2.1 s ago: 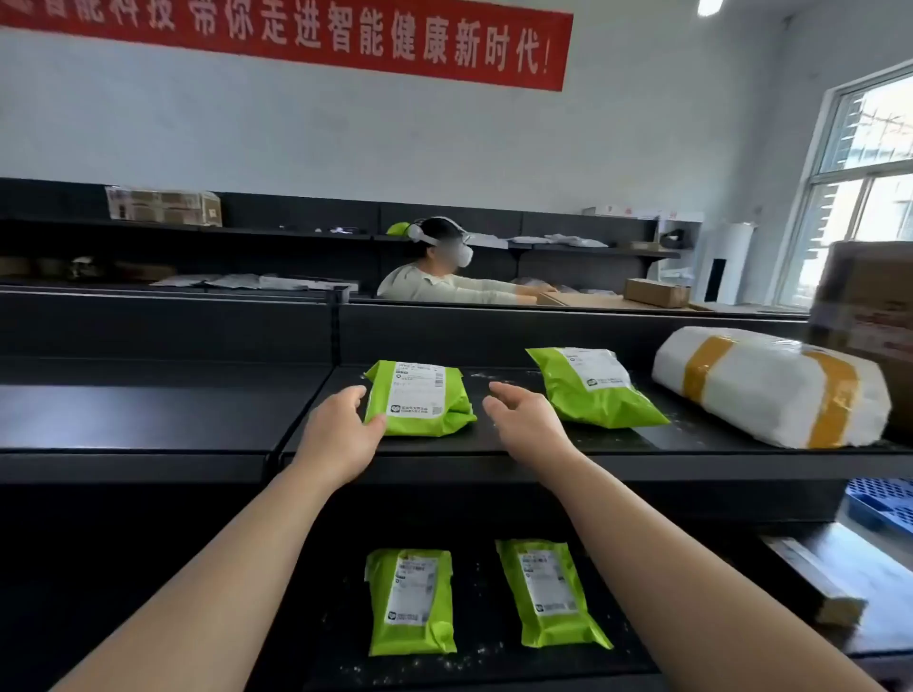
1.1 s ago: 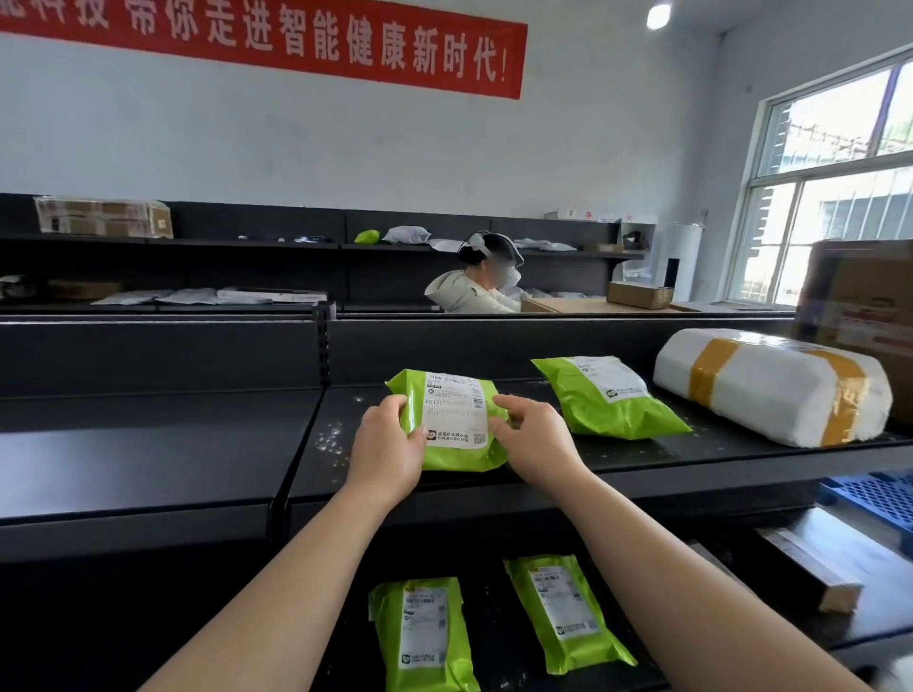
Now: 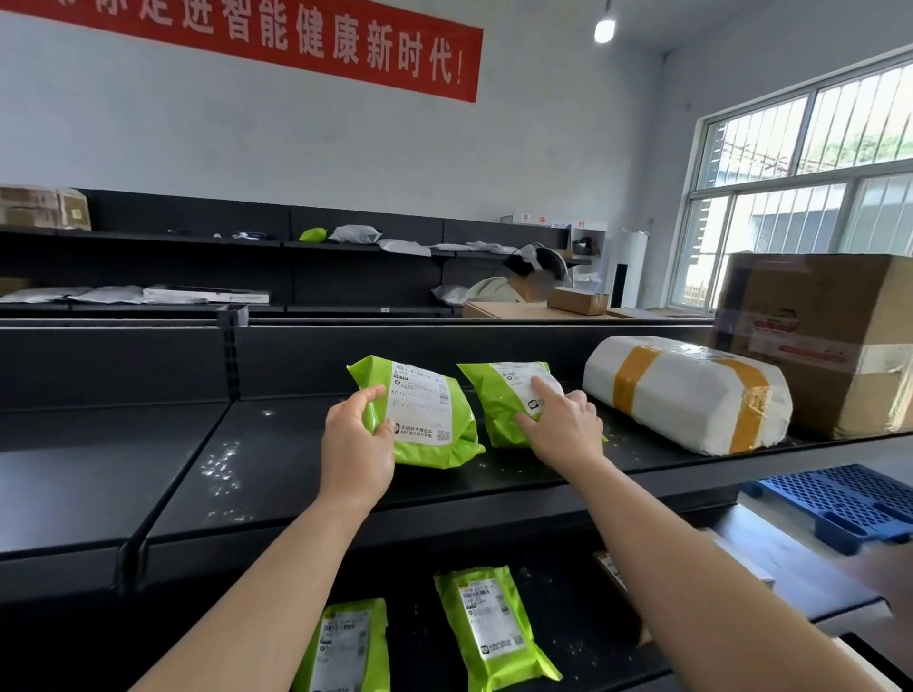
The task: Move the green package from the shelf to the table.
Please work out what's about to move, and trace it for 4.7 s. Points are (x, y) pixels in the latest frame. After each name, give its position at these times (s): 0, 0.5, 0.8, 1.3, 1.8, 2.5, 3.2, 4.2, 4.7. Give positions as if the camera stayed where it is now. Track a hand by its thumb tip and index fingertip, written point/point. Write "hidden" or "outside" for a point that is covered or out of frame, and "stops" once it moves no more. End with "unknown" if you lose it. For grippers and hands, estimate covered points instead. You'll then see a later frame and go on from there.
green plastic mailer package: (417, 414) (449, 423) (523, 460) (780, 591) outside outside outside outside outside
green plastic mailer package: (516, 402) (573, 414) (676, 467) outside outside outside outside outside outside
left hand: (386, 416)/(380, 380) (418, 423)/(415, 388) (488, 460)/(487, 419) (732, 582)/(732, 529) outside outside outside outside outside
right hand: (518, 412)/(534, 379) (582, 422)/(609, 382) (689, 480)/(729, 435) outside outside outside outside outside outside

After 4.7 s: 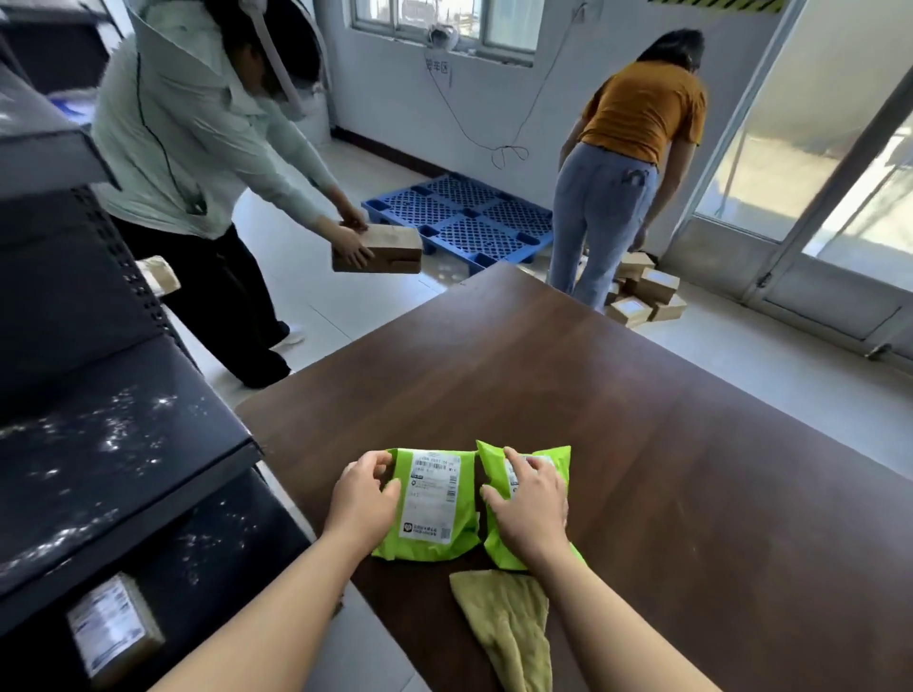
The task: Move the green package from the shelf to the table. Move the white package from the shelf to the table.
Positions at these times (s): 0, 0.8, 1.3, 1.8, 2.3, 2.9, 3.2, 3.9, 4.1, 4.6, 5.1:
left hand: (394, 478)/(389, 454) outside unknown
right hand: (484, 481)/(507, 443) (109, 387)/(139, 327) unknown

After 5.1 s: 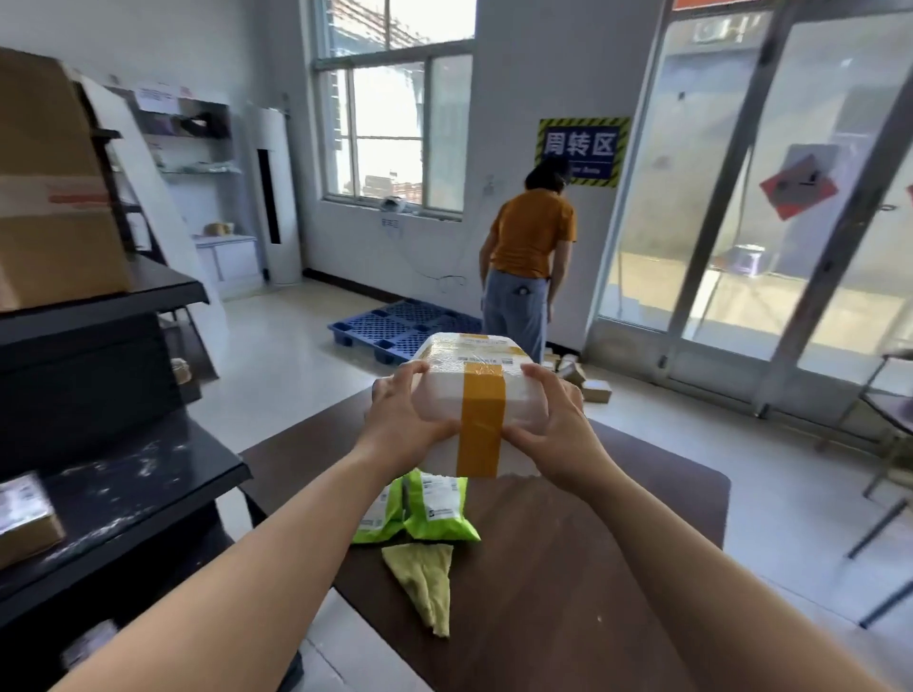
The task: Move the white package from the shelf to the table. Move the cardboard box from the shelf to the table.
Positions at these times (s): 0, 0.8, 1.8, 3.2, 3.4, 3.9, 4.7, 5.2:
white package with yellow tape: (478, 405) (544, 466) (529, 513) (519, 514) stops
large taped cardboard box: (54, 183) (54, 183) (54, 183) (54, 183) (54, 183) (54, 183) outside outside
left hand: (464, 418)/(428, 360) (523, 474)/(513, 434) (505, 535)/(496, 509) (306, 336)/(303, 333) (217, 310)/(217, 305) outside outside outside
right hand: (497, 422)/(521, 363) (555, 485)/(582, 446) (549, 549)/(555, 521) (358, 331)/(356, 317) (277, 302)/(275, 286) (68, 245)/(75, 221) (64, 246)/(86, 175) (65, 247)/(107, 163)

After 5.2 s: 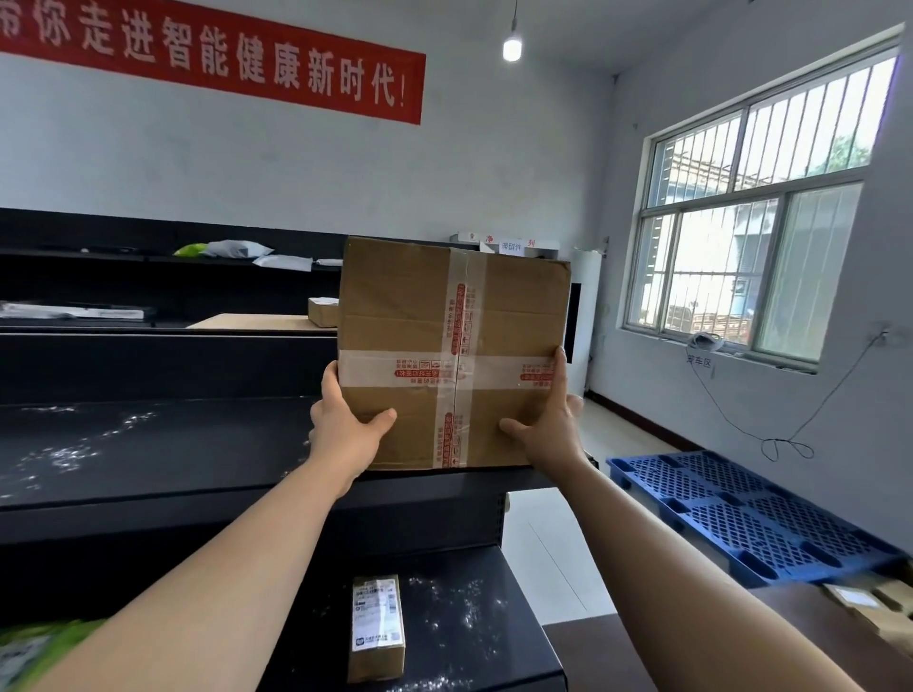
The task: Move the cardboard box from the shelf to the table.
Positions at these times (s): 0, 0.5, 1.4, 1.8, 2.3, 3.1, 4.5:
large taped cardboard box: (452, 355) (522, 360) outside hidden hidden hidden hidden
left hand: (392, 407)/(333, 360) (452, 413)/(397, 356) outside/(811, 490) outside unknown
right hand: (503, 418)/(560, 346) (582, 437)/(638, 357) outside unknown

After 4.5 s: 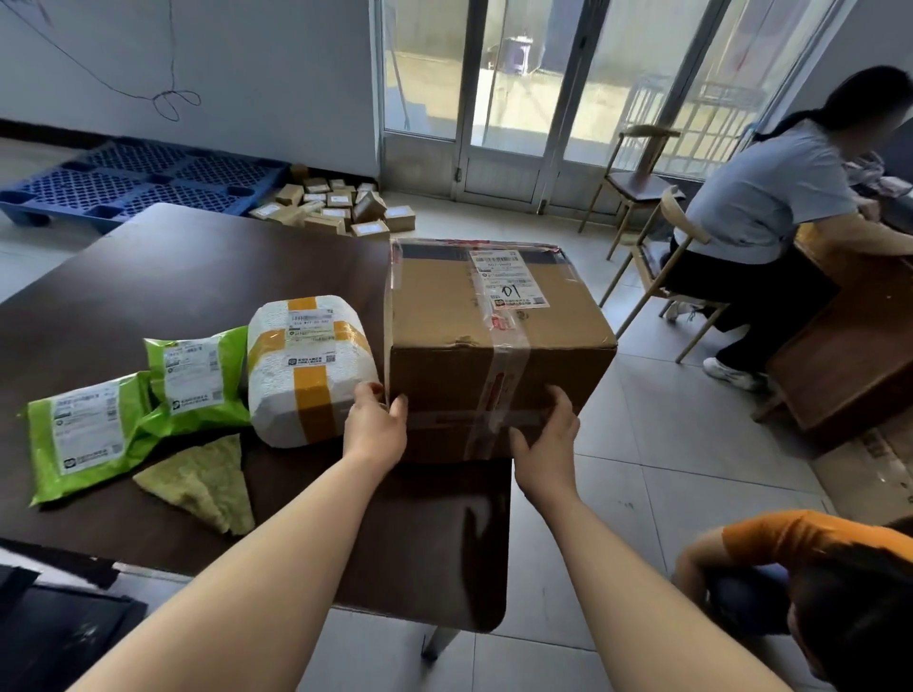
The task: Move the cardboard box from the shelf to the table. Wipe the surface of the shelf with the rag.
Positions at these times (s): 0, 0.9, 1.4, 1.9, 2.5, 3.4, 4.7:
large taped cardboard box: (492, 350) (455, 353) (455, 353) (455, 353) hidden hidden hidden
olive-green rag: (204, 482) (204, 482) (210, 485) (145, 455) outside hidden hidden
left hand: (399, 392)/(380, 385) (130, 495)/(113, 488) (164, 477)/(162, 486) (60, 434)/(70, 438) outside unknown
right hand: (513, 430)/(545, 385) (243, 471)/(254, 456) (229, 480)/(248, 464) (203, 430)/(199, 423) outside unknown

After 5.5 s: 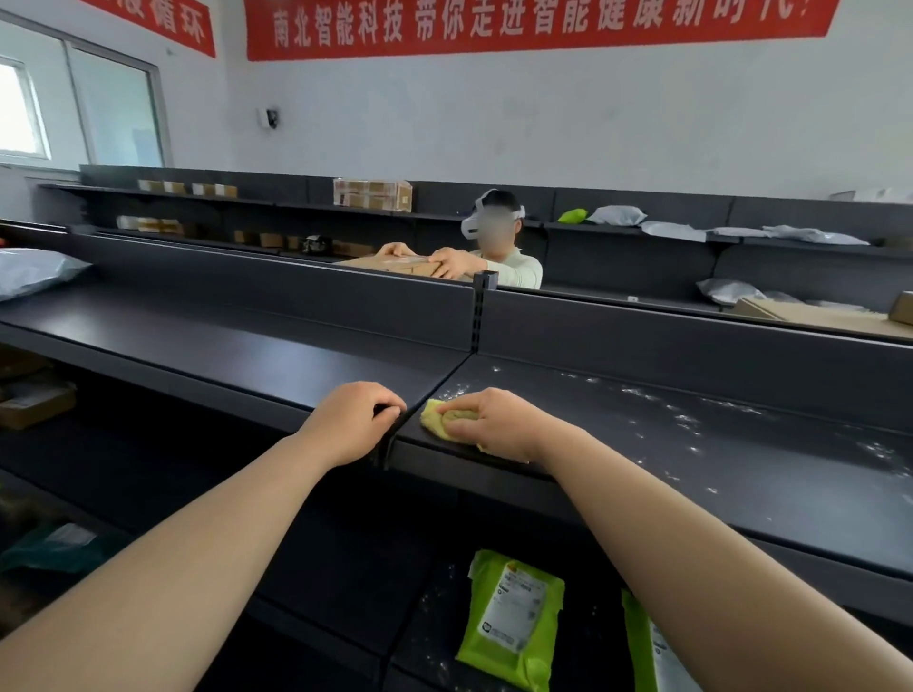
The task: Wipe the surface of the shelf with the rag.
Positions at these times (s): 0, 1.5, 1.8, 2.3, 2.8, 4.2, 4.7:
olive-green rag: (444, 419) (470, 361) (522, 361) (519, 374) (419, 395) (565, 385) (680, 388)
left hand: (394, 405)/(404, 405) (438, 380)/(453, 378) (441, 377)/(457, 378) (416, 381)/(430, 380) (387, 392)/(404, 404) (535, 393)/(534, 380) (549, 381)/(555, 382)
right hand: (448, 423)/(432, 410) (473, 365)/(475, 361) (530, 373)/(526, 373) (510, 383)/(510, 395) (416, 412)/(403, 404) (571, 396)/(558, 396) (677, 399)/(672, 394)

